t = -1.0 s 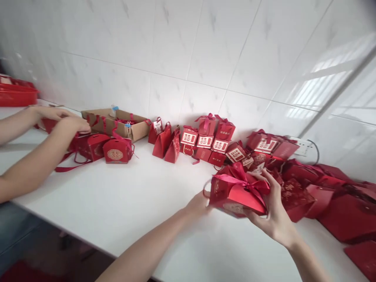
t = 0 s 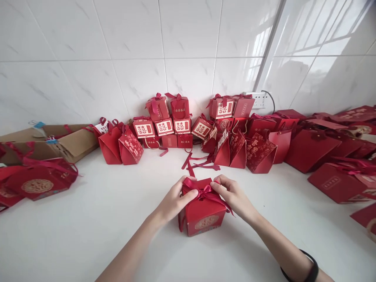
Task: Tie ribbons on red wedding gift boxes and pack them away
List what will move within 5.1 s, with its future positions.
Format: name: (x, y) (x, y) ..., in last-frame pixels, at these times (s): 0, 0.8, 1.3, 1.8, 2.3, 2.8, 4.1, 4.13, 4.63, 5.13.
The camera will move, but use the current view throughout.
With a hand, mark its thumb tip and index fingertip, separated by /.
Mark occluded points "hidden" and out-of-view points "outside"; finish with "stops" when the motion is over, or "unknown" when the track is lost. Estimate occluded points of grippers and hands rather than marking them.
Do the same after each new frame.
red gift box with ribbon bow and gold emblem: (203, 208) (203, 207) (202, 185) (199, 188) (200, 187) (201, 182) (203, 183) (203, 183) (204, 185) (203, 187)
left hand: (198, 187)/(196, 181) (197, 203)/(187, 216) (199, 212)/(194, 226) (185, 175)/(184, 170) (190, 184)/(183, 190) (196, 191)/(191, 186) (185, 181)/(183, 189) (185, 181)/(183, 189) (191, 186)/(184, 182) (201, 190)/(190, 171)
right hand: (210, 178)/(215, 191) (208, 224)/(204, 174) (206, 198)/(211, 165) (206, 203)/(207, 169) (206, 202)/(208, 167) (208, 196)/(214, 163) (216, 174)/(223, 185) (216, 174)/(223, 184) (218, 172)/(225, 183) (220, 168)/(220, 178)

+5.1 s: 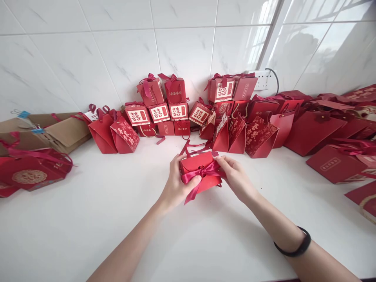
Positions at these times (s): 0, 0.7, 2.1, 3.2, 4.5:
left hand: (198, 176)/(187, 157) (200, 172)/(186, 154) (204, 164)/(192, 157) (206, 167)/(194, 154) (183, 163)/(183, 171)
right hand: (218, 153)/(217, 163) (188, 192)/(199, 208) (216, 188)/(220, 200) (220, 160)/(217, 171) (216, 158)/(222, 171)

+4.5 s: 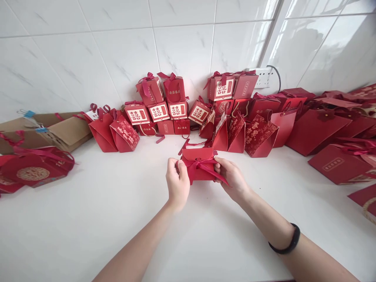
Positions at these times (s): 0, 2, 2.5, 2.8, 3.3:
red gift box with ribbon bow and gold emblem: (199, 165) (206, 171) (206, 170) (207, 174) (320, 180)
left hand: (180, 161)/(179, 170) (207, 169)/(194, 157) (208, 169)/(194, 156) (189, 159)/(193, 155) (172, 161)/(176, 161)
right hand: (213, 157)/(219, 170) (218, 160)/(226, 170) (222, 173)/(222, 151) (213, 186)/(213, 150) outside/(319, 159)

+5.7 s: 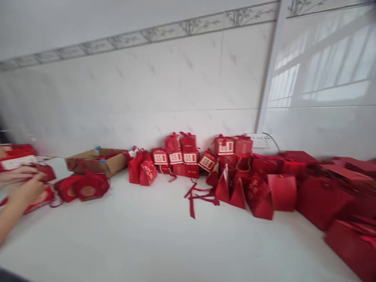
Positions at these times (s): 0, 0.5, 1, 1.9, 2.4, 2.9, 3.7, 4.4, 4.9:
red triangular gift bag with white tag: (132, 157) (132, 157) (132, 157) (132, 157) (124, 171) (126, 165) stops
red floral gift bag with gold characters: (136, 168) (136, 168) (136, 168) (136, 168) (136, 168) (136, 168) (138, 167) (119, 181) (151, 191)

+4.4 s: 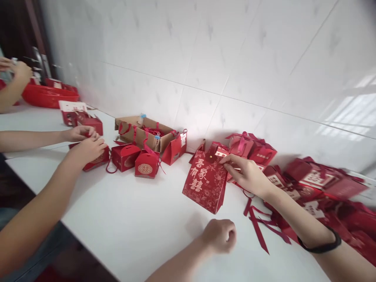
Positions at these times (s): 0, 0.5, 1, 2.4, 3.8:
red floral gift bag with gold characters: (206, 181) (262, 218) (270, 260) (289, 268) outside
left hand: (232, 240)/(232, 240) (227, 211)/(223, 215) (295, 255)/(278, 236) (300, 252)/(292, 250) (328, 277)/outside
right hand: (226, 166)/(222, 167) (304, 212)/(300, 196) (302, 256)/(292, 246) (305, 242)/(300, 243) outside

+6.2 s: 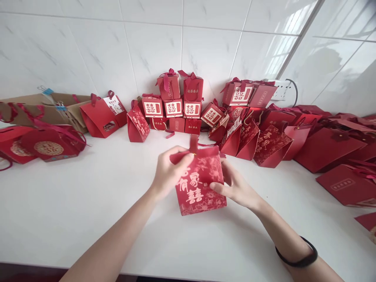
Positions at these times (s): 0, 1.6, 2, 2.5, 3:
red floral gift bag with gold characters: (200, 182) (195, 192) (193, 194) (225, 170) (222, 170)
left hand: (194, 155)/(190, 160) (153, 141)/(190, 153) (172, 140)/(178, 140) (166, 134)/(180, 137) (187, 154)/(195, 151)
right hand: (209, 183)/(206, 165) (212, 188)/(202, 180) (208, 191)/(200, 183) (216, 177)/(196, 189) (220, 174)/(199, 181)

